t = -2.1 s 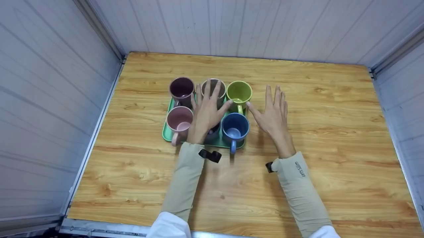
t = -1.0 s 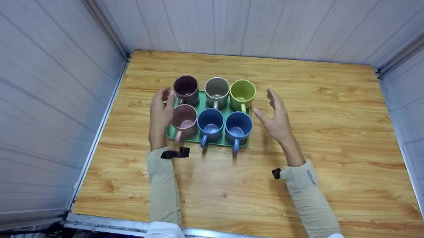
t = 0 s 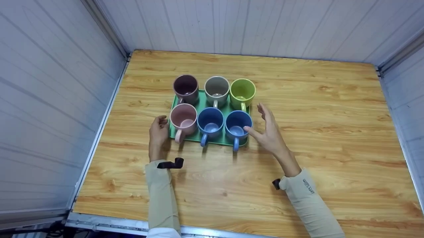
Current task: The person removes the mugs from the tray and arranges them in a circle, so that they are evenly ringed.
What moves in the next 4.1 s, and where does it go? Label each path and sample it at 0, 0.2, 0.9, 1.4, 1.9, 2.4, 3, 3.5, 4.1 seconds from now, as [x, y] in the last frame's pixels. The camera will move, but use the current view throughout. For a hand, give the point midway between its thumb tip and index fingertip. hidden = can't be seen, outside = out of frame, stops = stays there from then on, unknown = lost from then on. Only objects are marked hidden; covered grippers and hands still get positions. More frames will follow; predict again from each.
blue mug: [238, 126] [238, 126] [239, 125] [238, 126] [238, 126] [238, 126] [243, 126] [265, 119] [290, 108]
right hand: [251, 113] [248, 115] [239, 121] [237, 121] [238, 122] [237, 122] [240, 122] [264, 116] [291, 103]

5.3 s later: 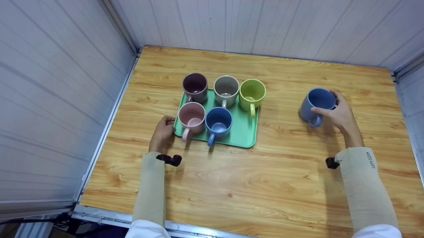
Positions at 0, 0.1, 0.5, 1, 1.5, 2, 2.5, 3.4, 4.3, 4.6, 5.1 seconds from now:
right hand: [320, 97] [321, 97] [321, 98] [323, 100] [324, 99] [325, 97] [319, 89] [274, 90] [254, 91] stops

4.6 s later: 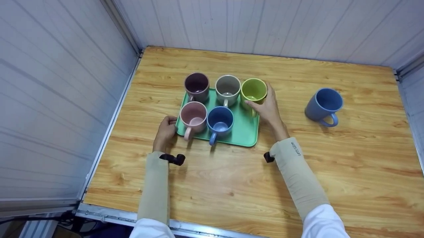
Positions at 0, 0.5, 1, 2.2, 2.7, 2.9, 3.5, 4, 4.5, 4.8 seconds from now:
lime green mug: [254, 93] [254, 93] [258, 96] [304, 117] [318, 125] [322, 126] [329, 130] [333, 131] [338, 131] [339, 131]
right hand: [254, 90] [253, 91] [258, 93] [305, 114] [320, 121] [323, 123] [330, 127] [335, 130] [340, 130] [341, 130]

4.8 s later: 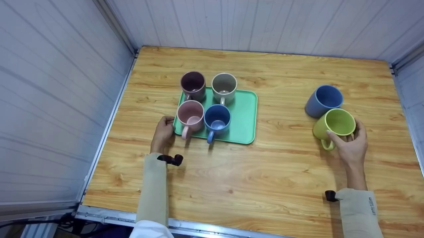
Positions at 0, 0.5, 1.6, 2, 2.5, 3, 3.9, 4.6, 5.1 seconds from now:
right hand: [338, 124] [341, 124] [338, 113] [324, 107] [298, 104] [272, 108] [230, 120] [219, 117] [216, 116]

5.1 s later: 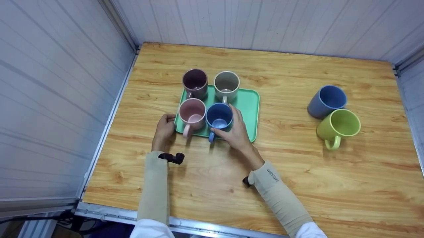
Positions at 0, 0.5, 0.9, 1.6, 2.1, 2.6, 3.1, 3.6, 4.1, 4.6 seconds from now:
blue mug: [219, 118] [227, 120] [242, 119] [275, 126] [294, 130] [306, 134] [312, 137] [315, 138] [318, 140] [318, 140]
right hand: [218, 115] [226, 116] [241, 116] [275, 124] [294, 128] [307, 130] [314, 134] [317, 137] [320, 139] [320, 139]

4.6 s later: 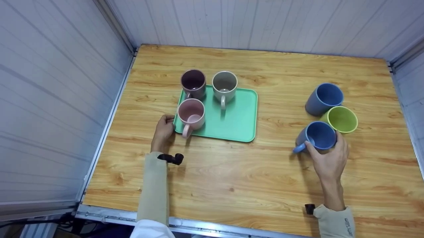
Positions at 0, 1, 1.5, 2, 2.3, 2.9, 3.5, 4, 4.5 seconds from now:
right hand: [318, 136] [321, 137] [323, 138] [326, 133] [319, 125] [284, 111] [243, 105] [217, 109] [202, 113]

